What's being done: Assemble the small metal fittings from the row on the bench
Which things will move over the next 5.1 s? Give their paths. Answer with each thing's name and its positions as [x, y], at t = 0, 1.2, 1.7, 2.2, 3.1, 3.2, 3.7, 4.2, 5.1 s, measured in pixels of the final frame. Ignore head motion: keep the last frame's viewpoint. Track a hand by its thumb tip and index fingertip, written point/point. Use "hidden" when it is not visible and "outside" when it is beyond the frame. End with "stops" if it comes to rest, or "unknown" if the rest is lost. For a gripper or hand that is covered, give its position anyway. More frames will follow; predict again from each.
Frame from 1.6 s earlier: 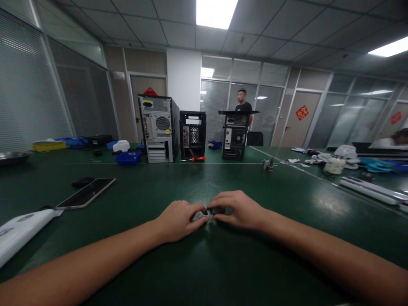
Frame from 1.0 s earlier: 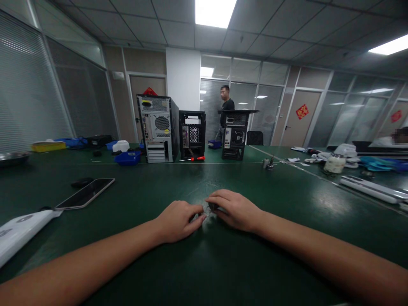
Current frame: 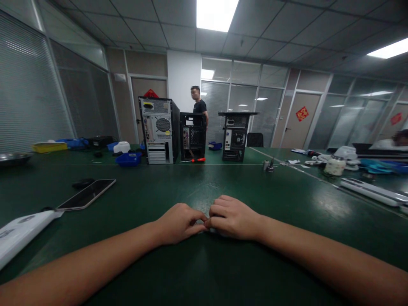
right hand: [211, 230]/[209, 226] [272, 177]/[269, 180] [276, 176]/[276, 174] [276, 177]/[274, 177] [274, 178]/[273, 178] [274, 177]/[273, 177] [273, 178]/[272, 178] [273, 180]/[274, 181] [277, 177]/[275, 174]

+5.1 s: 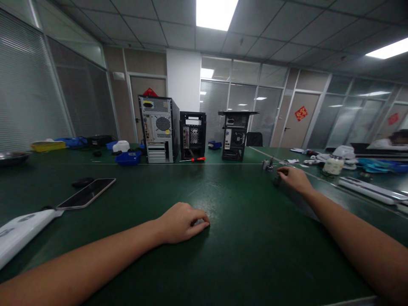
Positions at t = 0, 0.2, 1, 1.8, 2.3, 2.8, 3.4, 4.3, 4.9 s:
right hand: [280, 174]/[277, 172] [280, 176]/[277, 174] [280, 176]/[277, 174] [277, 175]/[273, 172] [275, 176]/[272, 173] [275, 176]/[274, 175] [274, 178]/[275, 178] [275, 178]/[275, 180] [276, 173]/[275, 172]

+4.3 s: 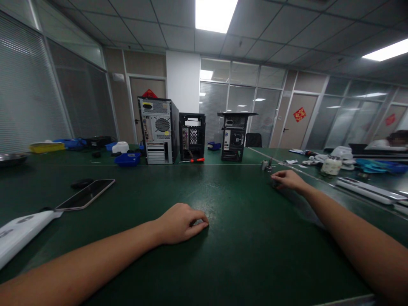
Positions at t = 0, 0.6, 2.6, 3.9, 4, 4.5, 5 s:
small round metal fitting: [274, 184] [273, 182] hidden [242, 178] [229, 183] [203, 212] [214, 198]
left hand: [206, 226]/[208, 226] [202, 224]/[204, 224] [202, 224]/[205, 224] [200, 222]/[202, 222] [200, 220]/[201, 221] [200, 216]/[197, 218] [201, 215]/[197, 219]

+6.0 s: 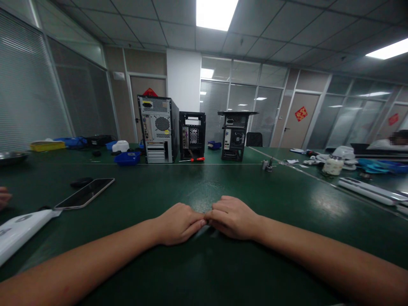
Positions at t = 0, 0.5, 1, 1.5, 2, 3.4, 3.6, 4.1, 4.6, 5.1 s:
small round metal fitting: [209, 211] [208, 216] [209, 223] [215, 214] [220, 205] [272, 185] stops
left hand: [205, 225]/[199, 230] [205, 222]/[201, 227] [202, 226]/[203, 225] [202, 225]/[205, 227] [202, 225]/[210, 220] [187, 229]/[196, 228] [188, 230]/[197, 228] stops
right hand: [210, 224]/[207, 220] [208, 224]/[210, 218] [206, 233]/[209, 223] [209, 224]/[210, 218] [214, 210]/[213, 207] [266, 173]/[266, 175] [271, 172]/[272, 170] [274, 177]/[276, 178] [273, 179]/[275, 179] [272, 180]/[274, 181]

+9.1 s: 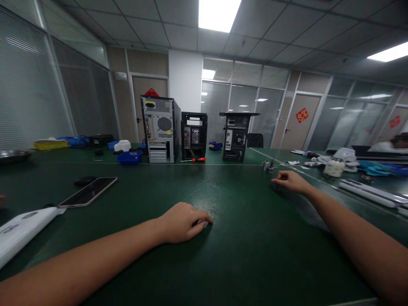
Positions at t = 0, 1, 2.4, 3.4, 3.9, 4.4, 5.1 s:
small round metal fitting: [274, 185] [275, 185] [214, 215] [219, 210] hidden hidden [274, 180]
left hand: [205, 224]/[213, 224] [205, 224]/[212, 224] [209, 221]/[209, 219] [209, 220]/[214, 218] [216, 227]/[217, 228] [213, 228]/[216, 226] [207, 228]/[211, 228]
right hand: [273, 182]/[277, 183] [274, 184]/[272, 182] [219, 217]/[209, 209] [224, 213]/[214, 207] [220, 225]/[213, 221] [236, 192]/[233, 190] [273, 175]/[271, 178]

